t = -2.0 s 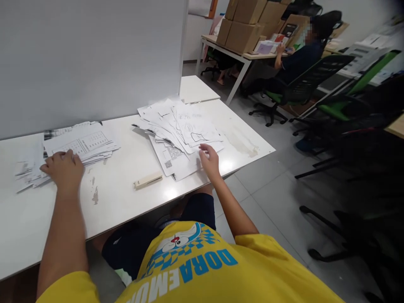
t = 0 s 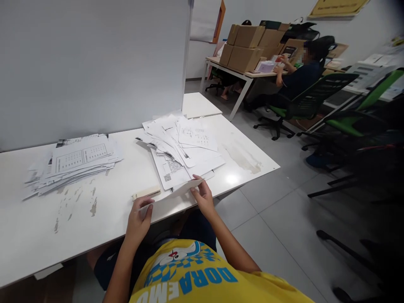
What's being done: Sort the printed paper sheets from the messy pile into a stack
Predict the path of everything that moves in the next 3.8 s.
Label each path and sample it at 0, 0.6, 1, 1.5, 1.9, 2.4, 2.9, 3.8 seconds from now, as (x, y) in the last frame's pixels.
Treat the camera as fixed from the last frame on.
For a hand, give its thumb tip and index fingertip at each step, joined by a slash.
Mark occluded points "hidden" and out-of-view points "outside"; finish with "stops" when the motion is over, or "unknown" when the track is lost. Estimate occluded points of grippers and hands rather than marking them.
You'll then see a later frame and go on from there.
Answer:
sheet with black outline drawing: (174, 194) (190, 189) (190, 188) (191, 188) (186, 191) (185, 193) stops
left hand: (150, 204)/(150, 200) (160, 203)/(155, 189) (163, 204)/(163, 189) (160, 205)/(163, 188) (155, 206)/(163, 189) (154, 205)/(163, 188) (162, 203)/(164, 187) (162, 203)/(164, 187)
right hand: (191, 187)/(192, 175) (212, 187)/(212, 179) (213, 184)/(212, 175) (214, 184)/(213, 175) (208, 187)/(206, 178) (207, 188)/(204, 177) (206, 187)/(204, 173) (205, 187)/(203, 173)

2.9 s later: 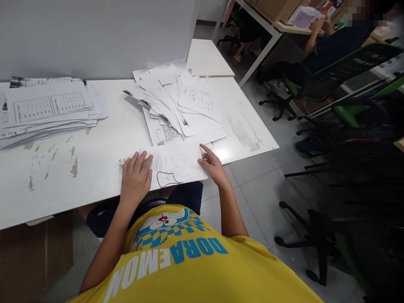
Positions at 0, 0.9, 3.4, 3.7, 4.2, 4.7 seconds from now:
sheet with black outline drawing: (176, 164) (176, 164) (49, 110) stops
sheets with handwritten columns: hidden hidden (173, 99) (144, 117) (144, 122) (173, 110)
left hand: (150, 171)/(153, 156) (150, 171)/(153, 156) (100, 120)/(100, 112) (130, 121)/(132, 120) (113, 118)/(111, 119) unknown
right hand: (199, 159)/(199, 144) (198, 159)/(198, 144) (179, 111)/(174, 102) (145, 139)/(139, 124) (167, 121)/(178, 105) (192, 111)/(203, 97)

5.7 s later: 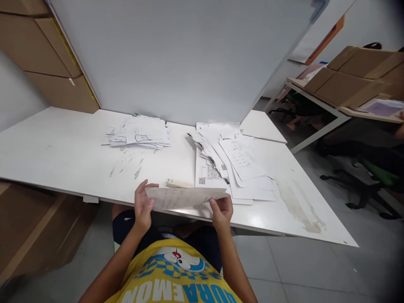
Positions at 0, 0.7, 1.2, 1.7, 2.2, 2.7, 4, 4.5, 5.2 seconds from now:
sheets with handwritten columns: (185, 198) (207, 206) (207, 204) (225, 205) (214, 201) (215, 201) (152, 127) stops
sheet with small doodles: (241, 157) (241, 157) (241, 157) (241, 157) (241, 157) (241, 157) (244, 155) (259, 157) (256, 150)
left hand: (153, 197)/(149, 181) (173, 205)/(167, 188) (176, 201)/(169, 184) (182, 198)/(188, 184) (180, 195)/(192, 182) (185, 197)/(193, 181) (156, 135)/(149, 126) (172, 147)/(174, 142) (171, 146)/(173, 144)
right hand: (210, 198)/(213, 195) (231, 212)/(234, 209) (232, 207)/(237, 198) (248, 215)/(248, 209) (236, 209)/(235, 203) (237, 210)/(235, 203) (244, 175)/(244, 172) (265, 168)/(268, 163) (247, 163)/(249, 156)

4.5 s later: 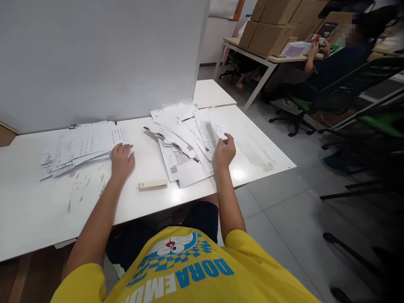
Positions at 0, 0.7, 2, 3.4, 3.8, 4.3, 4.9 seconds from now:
sheet with small doodles: (213, 131) (209, 125) (208, 123) (205, 147) (214, 144) (203, 148) (164, 146)
sheet with faint printed text: hidden hidden hidden (167, 138) (164, 137) (156, 145) hidden
left hand: (132, 153)/(133, 146) (131, 152)/(133, 148) (130, 152)/(133, 149) (159, 143)/(153, 140) (148, 140)/(146, 143) (139, 145)/(135, 147) (113, 143)/(136, 141)
right hand: (222, 139)/(223, 133) (207, 139)/(208, 132) (204, 139)/(205, 133) (199, 171)/(192, 162) (217, 167)/(217, 159) (219, 168)/(214, 158) (185, 151)/(183, 146)

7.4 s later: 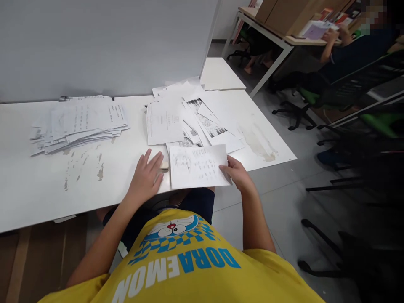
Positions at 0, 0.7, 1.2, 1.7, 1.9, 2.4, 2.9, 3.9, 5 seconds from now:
sheet with small doodles: (199, 166) (193, 177) (195, 126) (84, 118) (88, 115) stops
sheet with faint printed text: (165, 121) (165, 121) (165, 121) (165, 121) (165, 121) (162, 120) (154, 127) hidden hidden
sheet with four printed grids: (213, 128) (213, 128) (213, 128) (213, 128) (213, 128) (214, 122) (220, 111) (195, 147) (189, 169)
cream stapler: (158, 167) (152, 167) (152, 169) (150, 171) (146, 170) (145, 166) stops
left hand: (163, 173)/(166, 155) (163, 179)/(167, 163) (163, 180)/(165, 161) (158, 182)/(162, 164) (156, 182)/(158, 163) (149, 118)/(139, 117) (144, 133)/(139, 127) (187, 161)/(177, 149) (159, 178)/(154, 170)
right hand: (219, 164)/(216, 157) (213, 173)/(208, 165) (222, 132)/(220, 123) (99, 110)/(102, 103) (125, 109)/(131, 100) (218, 125)/(226, 116) (217, 127)/(216, 131) (210, 153)/(211, 151) (211, 172)/(207, 167)

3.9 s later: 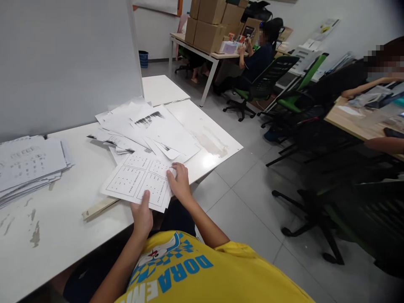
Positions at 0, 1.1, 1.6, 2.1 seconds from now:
sheet with four printed grids: (139, 178) (142, 201) (149, 199) (143, 205)
cream stapler: (101, 208) (101, 208) (110, 207) (107, 209)
left hand: (145, 189)/(135, 178) (119, 218)/(113, 210) (113, 219)/(110, 201) (114, 219)/(110, 201)
right hand: (170, 171)/(170, 169) (175, 191)/(172, 186) (177, 191)/(172, 187) (173, 195)/(167, 189)

